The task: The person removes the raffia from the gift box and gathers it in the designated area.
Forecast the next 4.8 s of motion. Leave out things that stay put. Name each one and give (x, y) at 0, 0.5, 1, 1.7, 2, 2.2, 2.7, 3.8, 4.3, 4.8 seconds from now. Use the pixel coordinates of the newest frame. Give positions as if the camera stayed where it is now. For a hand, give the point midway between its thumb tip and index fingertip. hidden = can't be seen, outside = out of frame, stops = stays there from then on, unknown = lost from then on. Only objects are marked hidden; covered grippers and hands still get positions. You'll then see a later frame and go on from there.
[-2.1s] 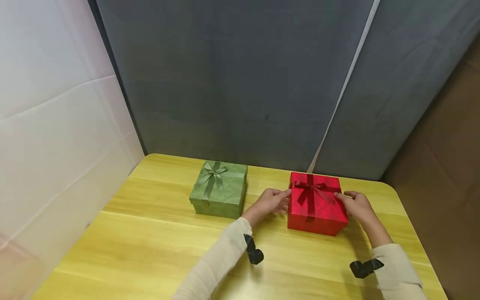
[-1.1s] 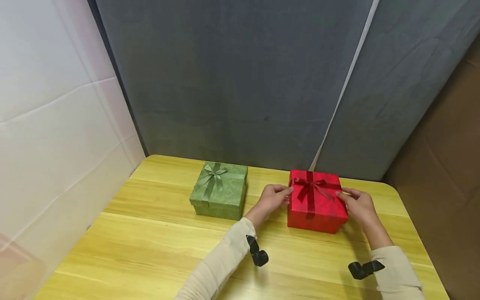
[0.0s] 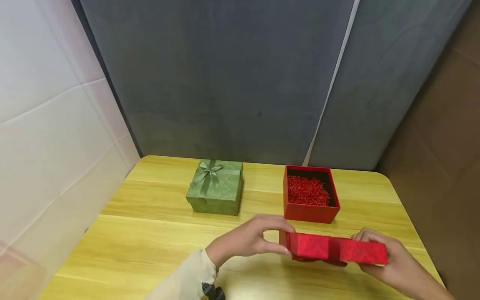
red gift box lid with ribbon bow: (334, 248) (315, 260) stops
bunch of red raffia: (307, 191) (307, 191) (307, 191) (307, 191) (307, 191) (300, 189) (317, 184) (355, 174) (361, 197) hidden
left hand: (282, 244) (273, 256) (272, 256) (281, 198) (282, 189) (282, 187) stops
right hand: (342, 253) (327, 275) (326, 278) (318, 213) (297, 193) (289, 192) unknown

